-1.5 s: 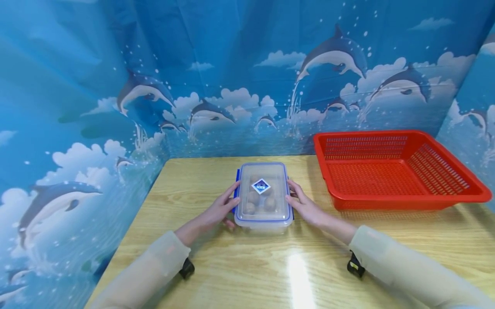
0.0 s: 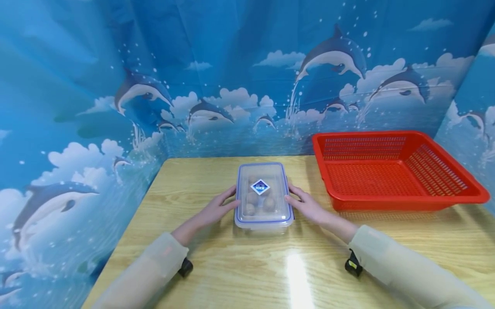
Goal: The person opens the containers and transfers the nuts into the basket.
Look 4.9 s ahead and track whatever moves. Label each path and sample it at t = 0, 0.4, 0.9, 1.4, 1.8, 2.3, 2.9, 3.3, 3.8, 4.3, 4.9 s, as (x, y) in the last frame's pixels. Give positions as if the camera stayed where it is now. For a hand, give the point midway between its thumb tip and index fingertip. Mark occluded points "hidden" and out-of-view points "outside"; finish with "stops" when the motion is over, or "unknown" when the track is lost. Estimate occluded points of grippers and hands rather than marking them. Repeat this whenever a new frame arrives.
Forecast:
clear plastic lid with blue rim: (263, 191) (262, 192) (262, 192) (263, 190) (262, 189) (262, 187) (260, 177) (260, 163) (261, 156) (262, 159) (263, 170)
left hand: (238, 192) (238, 192) (240, 191) (239, 190) (239, 190) (235, 188) (233, 179) (233, 164) (232, 159) (236, 164) (230, 165)
right hand: (286, 189) (286, 188) (287, 189) (287, 187) (285, 187) (286, 188) (286, 177) (287, 163) (290, 162) (293, 161) (293, 166)

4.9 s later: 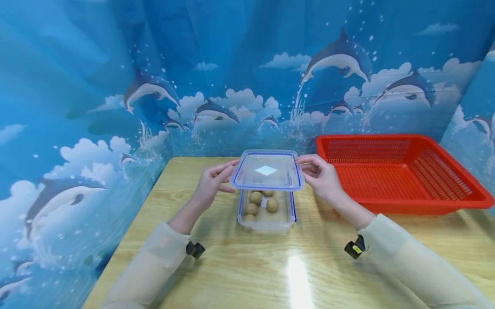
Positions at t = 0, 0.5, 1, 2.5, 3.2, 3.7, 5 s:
clear plastic lid with blue rim: (268, 170) (270, 172) (267, 167) (209, 184) (188, 197) (187, 201) (188, 208)
left hand: (235, 164) (239, 169) (236, 172) (184, 188) (162, 199) (163, 205) (161, 209)
right hand: (297, 166) (297, 170) (295, 164) (231, 184) (207, 197) (205, 201) (206, 206)

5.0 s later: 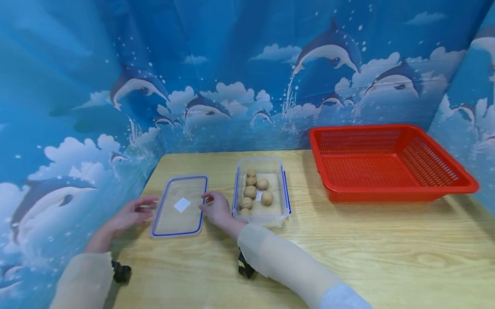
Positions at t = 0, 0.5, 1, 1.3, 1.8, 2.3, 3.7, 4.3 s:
left hand: (154, 207) (156, 189) (178, 174) (194, 167) (224, 170) (236, 184) stops
right hand: (199, 202) (201, 189) (227, 172) (244, 171) (267, 172) (263, 184) (262, 201) (261, 198)

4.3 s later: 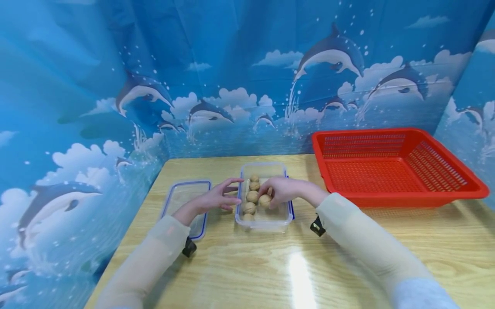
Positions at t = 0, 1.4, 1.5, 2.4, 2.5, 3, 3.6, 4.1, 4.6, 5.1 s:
walnut: (265, 201) (331, 160) (335, 161) (341, 176) (342, 176) (343, 179) stops
right hand: (264, 202) (329, 162) (333, 163) (339, 177) (340, 177) (341, 181) (340, 180) (347, 169) (346, 153) (329, 152)

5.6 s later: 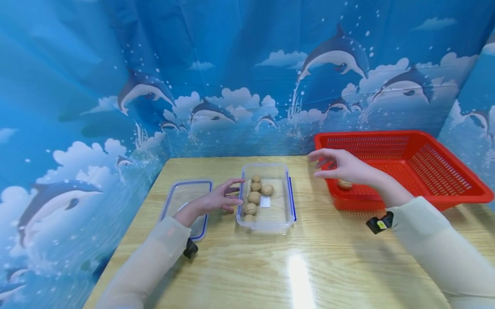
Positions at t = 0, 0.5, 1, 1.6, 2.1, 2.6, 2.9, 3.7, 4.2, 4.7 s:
walnut: (267, 190) (267, 190) (267, 190) (267, 190) (266, 191) (266, 194) (266, 194) (272, 183) (297, 173) (334, 163)
right hand: (311, 167) (289, 175) (271, 184) (263, 186) (264, 190) (263, 196) (263, 196) (270, 185) (295, 175) (333, 166)

